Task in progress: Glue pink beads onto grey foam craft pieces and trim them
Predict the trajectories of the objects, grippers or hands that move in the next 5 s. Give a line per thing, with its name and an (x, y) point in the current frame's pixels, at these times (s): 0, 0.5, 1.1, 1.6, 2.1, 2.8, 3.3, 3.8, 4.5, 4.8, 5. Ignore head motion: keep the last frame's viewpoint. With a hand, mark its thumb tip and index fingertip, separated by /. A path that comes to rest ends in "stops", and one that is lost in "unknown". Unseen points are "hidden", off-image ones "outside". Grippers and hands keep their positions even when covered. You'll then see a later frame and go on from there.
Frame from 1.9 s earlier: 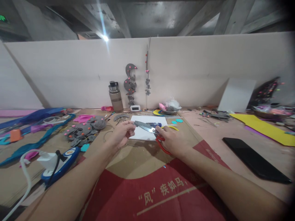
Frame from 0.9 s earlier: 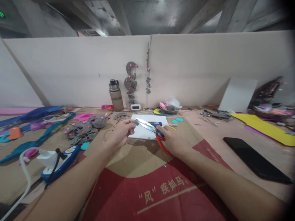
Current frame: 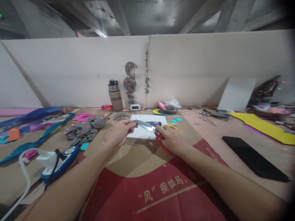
left hand: (138, 123)/(137, 125) (137, 122)/(136, 125) (138, 124)/(138, 126) (138, 123)/(137, 126) (137, 125)/(137, 126) (136, 123)/(138, 119) (137, 122)/(136, 116) (135, 121)/(134, 119) (138, 124)/(137, 121) (139, 125)/(138, 122) (139, 125)/(137, 124)

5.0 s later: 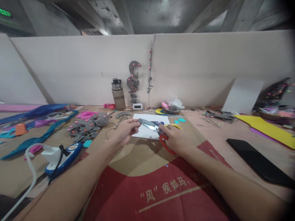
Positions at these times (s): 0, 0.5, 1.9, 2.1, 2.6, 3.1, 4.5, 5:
left hand: (143, 124)/(141, 124) (142, 125)/(141, 124) (144, 124)/(143, 121) (144, 124)/(143, 122) (144, 124)/(143, 122) (144, 125)/(143, 123) (143, 123)/(143, 121) (141, 121)/(141, 117)
right hand: (165, 135)/(159, 127) (165, 136)/(159, 128) (160, 137)/(156, 127) (160, 137)/(156, 128) (160, 137)/(157, 128) (161, 137)/(156, 128) (160, 135)/(160, 127) (161, 134)/(161, 125)

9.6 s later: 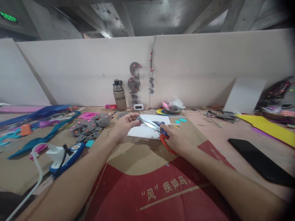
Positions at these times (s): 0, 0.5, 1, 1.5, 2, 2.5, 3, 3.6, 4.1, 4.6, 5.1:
small grey foam piece: (139, 118) (138, 120) (138, 122) (137, 124) (137, 124) (137, 121) (139, 121) stops
left hand: (141, 121)/(140, 115) (138, 119)/(138, 121) (137, 121)/(137, 122) (138, 122)/(137, 124) (137, 122)/(136, 123) (138, 120)/(136, 123) (141, 123)/(140, 121) (141, 126)/(144, 122) (140, 125)/(143, 123) stops

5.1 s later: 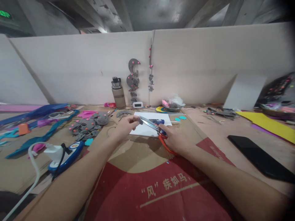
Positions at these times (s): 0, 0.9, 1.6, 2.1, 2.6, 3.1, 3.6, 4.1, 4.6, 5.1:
left hand: (139, 123)/(142, 122) (141, 118)/(141, 120) (137, 117)/(138, 116) (138, 118)/(138, 116) (140, 121)/(140, 118) (142, 122)/(142, 120) (142, 122)/(142, 120) (142, 123)/(141, 122) (142, 123)/(139, 124) (141, 122)/(140, 122)

